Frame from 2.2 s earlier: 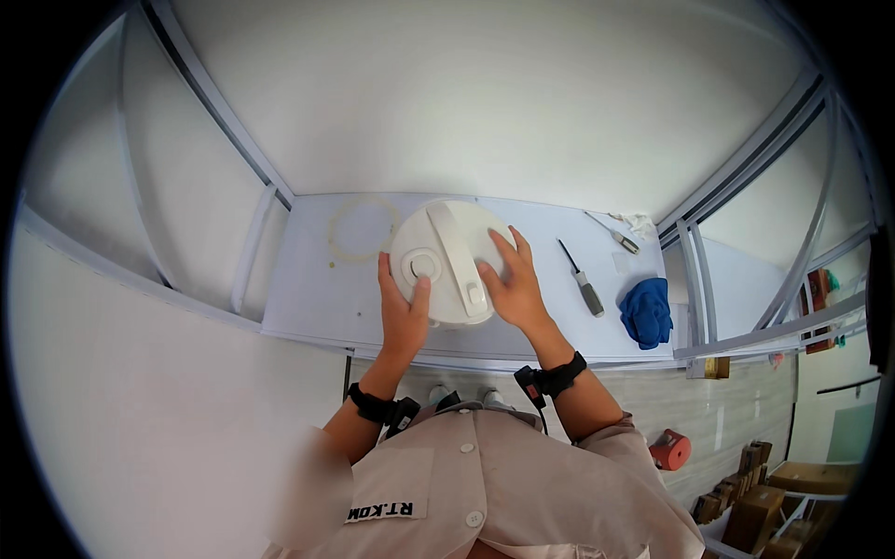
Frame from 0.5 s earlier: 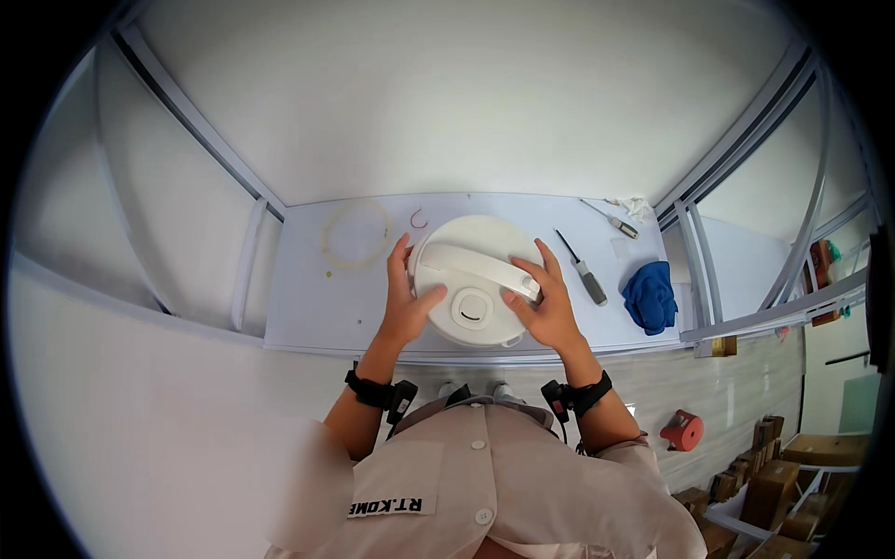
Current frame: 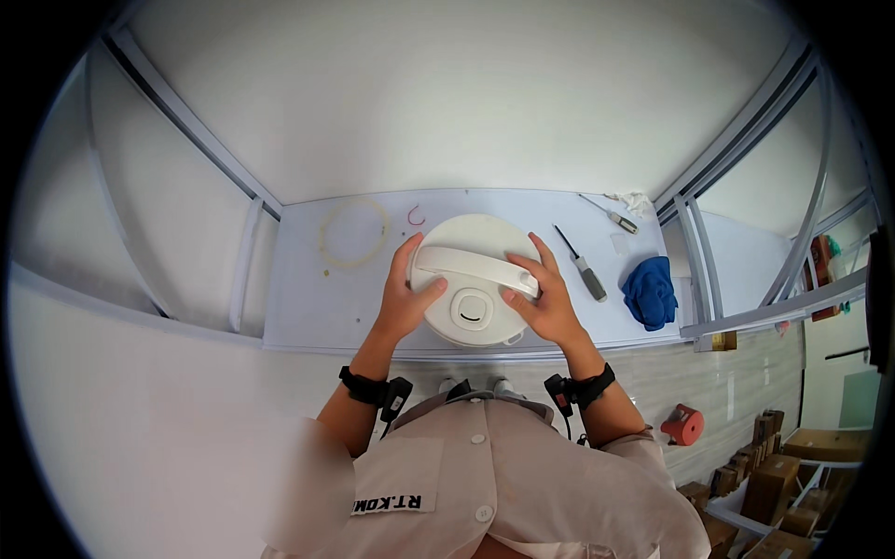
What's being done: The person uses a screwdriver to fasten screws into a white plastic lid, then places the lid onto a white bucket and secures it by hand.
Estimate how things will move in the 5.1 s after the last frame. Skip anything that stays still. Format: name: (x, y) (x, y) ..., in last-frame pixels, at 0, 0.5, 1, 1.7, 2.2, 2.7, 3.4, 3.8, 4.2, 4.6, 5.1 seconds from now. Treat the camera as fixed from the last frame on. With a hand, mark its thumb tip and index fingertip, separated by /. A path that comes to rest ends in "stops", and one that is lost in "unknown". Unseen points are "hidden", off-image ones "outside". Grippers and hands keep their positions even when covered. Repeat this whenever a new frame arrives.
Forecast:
left hand: (444, 280)/(421, 236) (441, 279)/(419, 237) (439, 275)/(419, 237) (441, 280)/(417, 241) (435, 271)/(413, 234) (437, 286)/(424, 248) (459, 259)/(431, 232) (464, 261)/(431, 235) (469, 262)/(437, 234) (526, 285)/(510, 265) (528, 288)/(513, 266)
right hand: (505, 293)/(509, 257) (505, 294)/(509, 259) (503, 293)/(512, 252) (493, 289)/(506, 267) (511, 288)/(513, 250) (564, 273)/(544, 263) (515, 299)/(528, 251) (505, 310)/(529, 251) (507, 308)/(529, 251) (521, 313)/(541, 255) (509, 337)/(534, 259)

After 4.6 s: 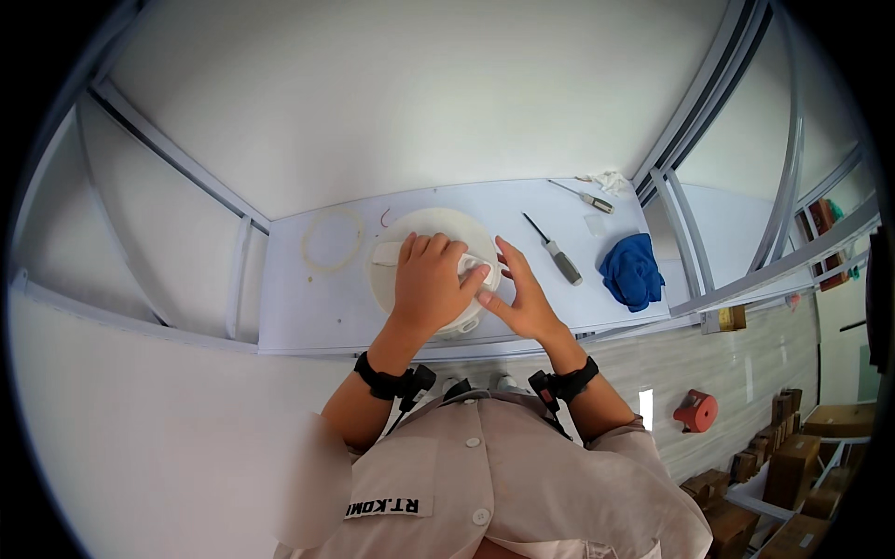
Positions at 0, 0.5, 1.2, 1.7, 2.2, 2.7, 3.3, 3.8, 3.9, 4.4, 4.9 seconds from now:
left hand: (479, 270)/(462, 252) (483, 273)/(468, 253) (473, 263)/(467, 247) (473, 262)/(468, 250) (468, 260)/(468, 250) (468, 256)/(469, 250) (464, 252)/(466, 250) (464, 248)/(466, 247) (462, 246)/(465, 246) (440, 228)/(445, 227) (379, 201)/(393, 201)
right hand: (479, 298)/(497, 241) (471, 324)/(492, 245) stops

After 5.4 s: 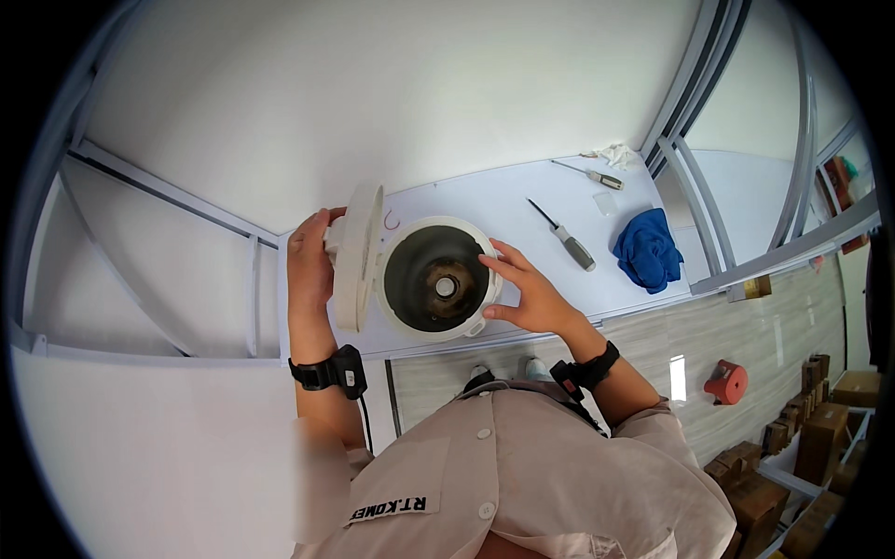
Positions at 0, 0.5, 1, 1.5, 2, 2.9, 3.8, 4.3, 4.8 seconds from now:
left hand: (320, 210)/(345, 210) (299, 215)/(326, 207) (302, 214)/(328, 210) (322, 211)/(346, 212) (437, 244)/(437, 239) (474, 270)/(480, 264) (494, 291)/(487, 260) (496, 292)/(486, 263) (492, 286)/(479, 247)

